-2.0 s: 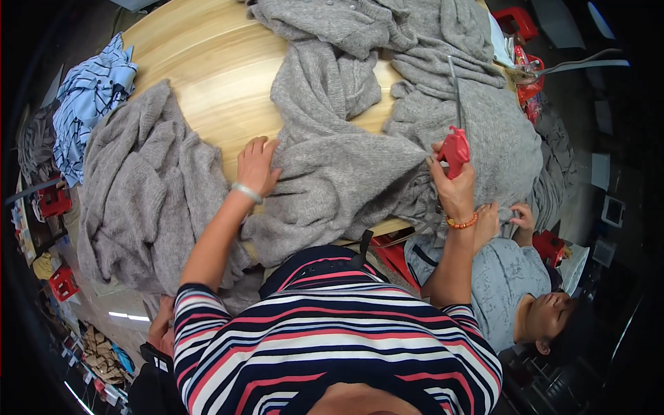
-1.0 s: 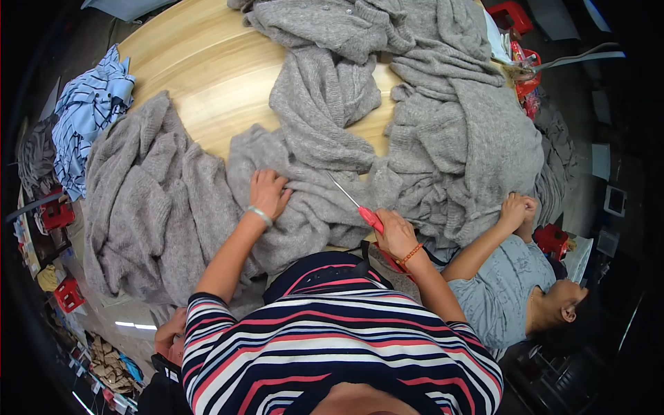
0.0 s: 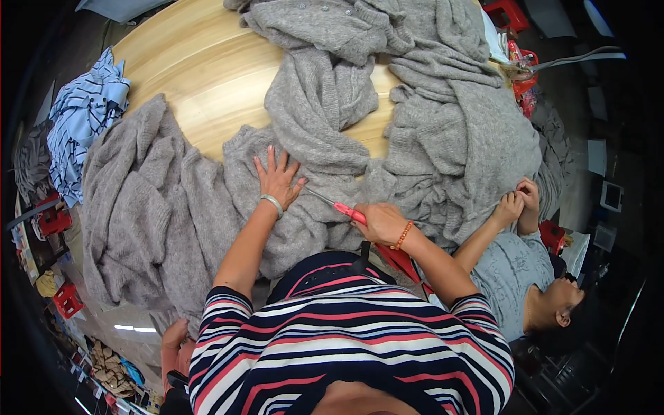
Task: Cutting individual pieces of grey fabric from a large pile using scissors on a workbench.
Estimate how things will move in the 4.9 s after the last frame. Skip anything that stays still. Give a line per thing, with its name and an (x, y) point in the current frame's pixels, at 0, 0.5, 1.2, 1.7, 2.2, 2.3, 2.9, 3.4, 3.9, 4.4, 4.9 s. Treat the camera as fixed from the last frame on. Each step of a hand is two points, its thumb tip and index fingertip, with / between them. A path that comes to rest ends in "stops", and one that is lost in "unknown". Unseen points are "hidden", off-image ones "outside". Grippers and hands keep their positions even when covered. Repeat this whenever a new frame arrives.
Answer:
red air blow gun with long metal nozzle: (349, 212) (329, 99) (434, 126) (375, 220) (418, 169) (429, 164) (417, 188) (418, 210) (403, 225) (405, 235) (399, 223)
grey knit cardigan: (309, 174) (312, 157) (342, 144) (333, 141) (327, 146) (331, 159) (324, 162) (321, 160) (326, 164) (312, 163) (314, 170)
left hand: (305, 180)/(297, 163) (366, 192)/(375, 176) (334, 172)/(327, 160) (294, 126)/(314, 118) (319, 58)/(321, 56) (345, 94)/(338, 79) (328, 107)/(323, 106) (310, 91)/(311, 92) (327, 92)/(335, 91) (265, 78)/(244, 55) (261, 117)/(236, 94)
right hand: (353, 218)/(360, 212) (325, 126)/(339, 108) (415, 147)/(413, 133) (371, 238)/(356, 213) (400, 191)/(398, 171) (409, 182)/(408, 170) (406, 209)/(408, 202) (406, 228)/(411, 222) (393, 246)/(383, 222) (397, 251)/(389, 231) (392, 236)/(394, 231)

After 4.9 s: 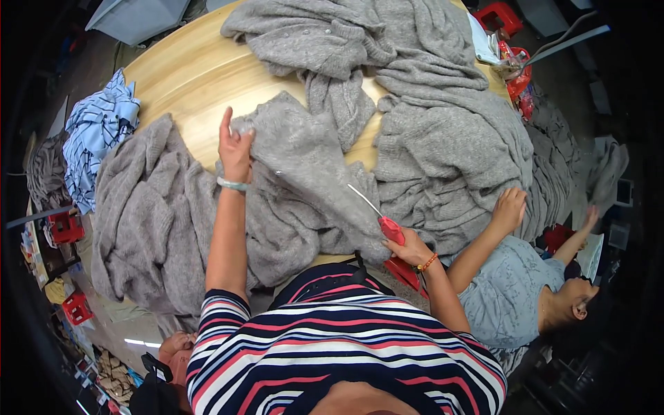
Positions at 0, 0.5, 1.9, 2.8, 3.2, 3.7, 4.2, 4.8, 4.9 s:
red air blow gun with long metal nozzle: (391, 229) (394, 222) (347, 226) (318, 195) (327, 199) (330, 217) (329, 224) (352, 243) (352, 245)
grey knit cardigan: (306, 182) (307, 177) (303, 172) (303, 172) (303, 172) (303, 172) (306, 180) (286, 182) (293, 180)
left hand: (252, 132)/(230, 112) (292, 182)/(273, 168) (311, 183)/(297, 158) (285, 158)/(268, 134) (279, 158)/(267, 135) (278, 168)/(268, 135) (270, 162)/(264, 154) (249, 192)/(235, 153) (247, 206)/(248, 157)
right hand: (384, 242)/(388, 238) (386, 235)/(392, 236) (348, 238)/(355, 229) (324, 209)/(333, 206) (329, 218)/(338, 215) (333, 230)/(341, 223) (332, 238)/(340, 232) (352, 253)/(359, 244) (352, 255)/(360, 247)

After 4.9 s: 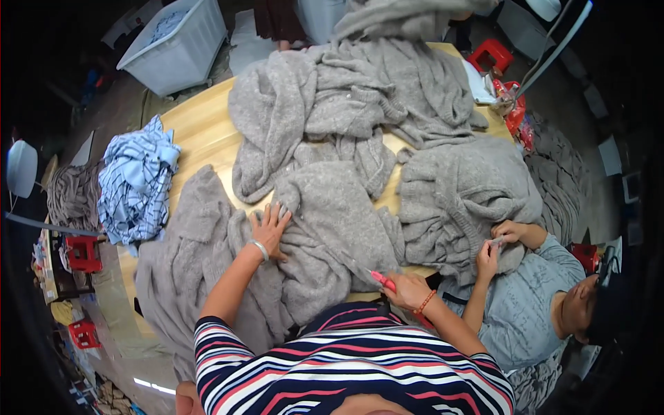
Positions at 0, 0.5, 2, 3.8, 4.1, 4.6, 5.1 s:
red air blow gun with long metal nozzle: (383, 280) (384, 286) (413, 293) (409, 274) (402, 268) (381, 260) (381, 241)
grey knit cardigan: (327, 228) (330, 227) (523, 146) (488, 171) stops
grey knit cardigan: (270, 114) (270, 114) (270, 114) (296, 168) (281, 165) (287, 175) (287, 173)
left hand: (284, 252)/(285, 208) (287, 213)/(289, 203) (512, 164)/(523, 149) (337, 192)/(333, 187) (250, 214)/(244, 209) (333, 225)/(320, 208) (335, 229)/(326, 208)
right hand: (383, 289)/(389, 283) (382, 298)/(390, 290) (414, 302)/(418, 297) (406, 282)/(410, 275) (402, 276)/(406, 270) (386, 268)/(389, 261) (385, 250)/(392, 247)

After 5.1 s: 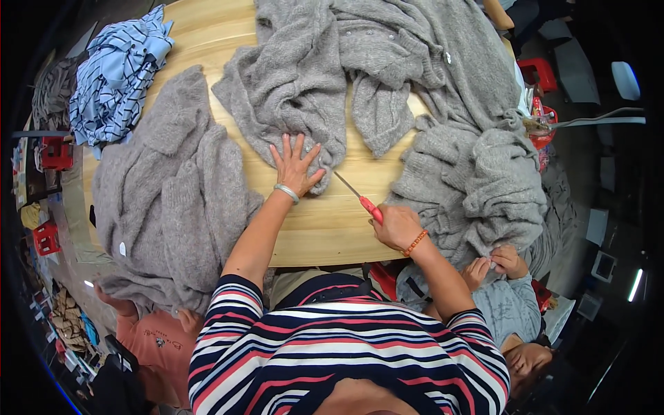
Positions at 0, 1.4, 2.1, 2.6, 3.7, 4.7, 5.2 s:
red air blow gun with long metal nozzle: (370, 207) (346, 201) (384, 204) (379, 173) (378, 202) (380, 209) (380, 208)
grey knit cardigan: (288, 93) (296, 90) (290, 74) (283, 119) (250, 137) (256, 92) (306, 124)
left hand: (321, 173)/(320, 146) (292, 156)/(284, 126) (300, 167)/(306, 151) (226, 212)/(236, 175) (165, 156)/(164, 153) (213, 65)/(225, 49) (294, 169)/(286, 130)
right hand: (371, 220)/(380, 217) (346, 215)/(356, 211) (374, 212)/(380, 228) (368, 183)/(365, 196) (372, 211)/(376, 222) (373, 217)/(380, 225) (373, 216)/(380, 225)

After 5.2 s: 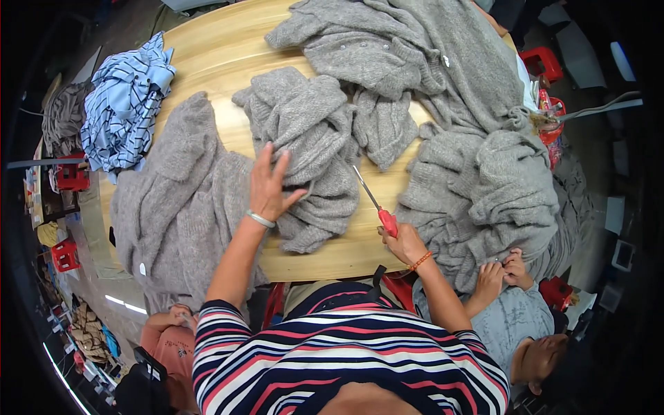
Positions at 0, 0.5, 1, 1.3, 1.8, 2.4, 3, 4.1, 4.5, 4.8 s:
red air blow gun with long metal nozzle: (387, 221) (393, 227) (372, 196) (326, 193) (351, 198) (389, 228) (363, 237) (369, 230) (372, 237) (380, 240)
grey knit cardigan: (306, 145) (279, 117) (278, 141) (276, 139) (283, 141) (284, 137) stops
left hand: (299, 190)/(287, 154) (209, 96)/(221, 83) (264, 170)/(273, 162) (300, 192)/(306, 179) (314, 186)/(306, 176) (327, 168)/(322, 157) (315, 169)/(318, 169) (320, 161)/(315, 136) (320, 167)/(315, 142) (327, 181)/(322, 167)
right hand: (380, 230)/(389, 238) (386, 234)/(393, 241) (360, 211)/(366, 209) (323, 221)/(327, 205) (345, 219)/(349, 205) (383, 237)/(394, 231) (367, 251)/(375, 247) (370, 242)/(376, 239) (373, 249)/(379, 243) (379, 253)/(385, 247)

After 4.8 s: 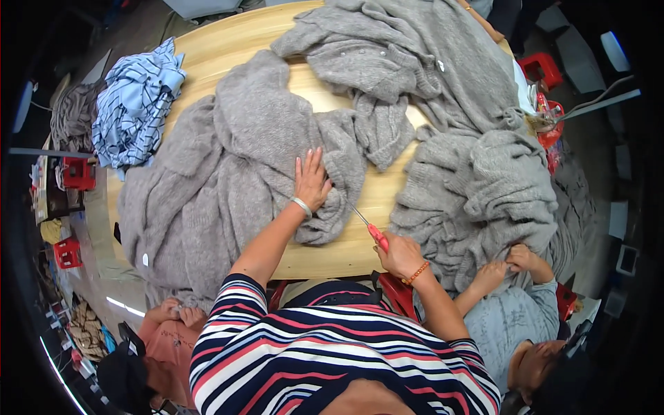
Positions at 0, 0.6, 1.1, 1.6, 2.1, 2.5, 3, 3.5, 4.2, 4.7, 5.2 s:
red air blow gun with long metal nozzle: (377, 236) (400, 237) (380, 229) (378, 227) (412, 257) (413, 246) (370, 237) (335, 188) (357, 218) (351, 220) (396, 221)
grey knit cardigan: (285, 135) (282, 140) (183, 157) (198, 201) stops
grey knit cardigan: (368, 64) (368, 64) (368, 64) (368, 64) (364, 69) (346, 99) (317, 116) (316, 115) (316, 115) (316, 115) (317, 109)
left hand: (327, 181)/(322, 167) (349, 210)/(342, 184) (121, 207)/(120, 212) (208, 180)/(181, 167) (385, 103)/(391, 71) (318, 161)/(319, 163) (312, 186)/(301, 164) (326, 189)/(323, 163) (318, 189)/(317, 165) (309, 165)/(300, 140) (383, 139)/(385, 111)
right hand: (376, 247)/(382, 242) (395, 248)/(397, 241) (377, 239)/(380, 231) (376, 236)/(382, 231) (408, 262)/(413, 257) (410, 252)/(414, 246) (370, 245)/(375, 237) (338, 199)/(347, 196) (360, 230)/(367, 226) (357, 232)/(363, 230) (392, 230)/(397, 224)

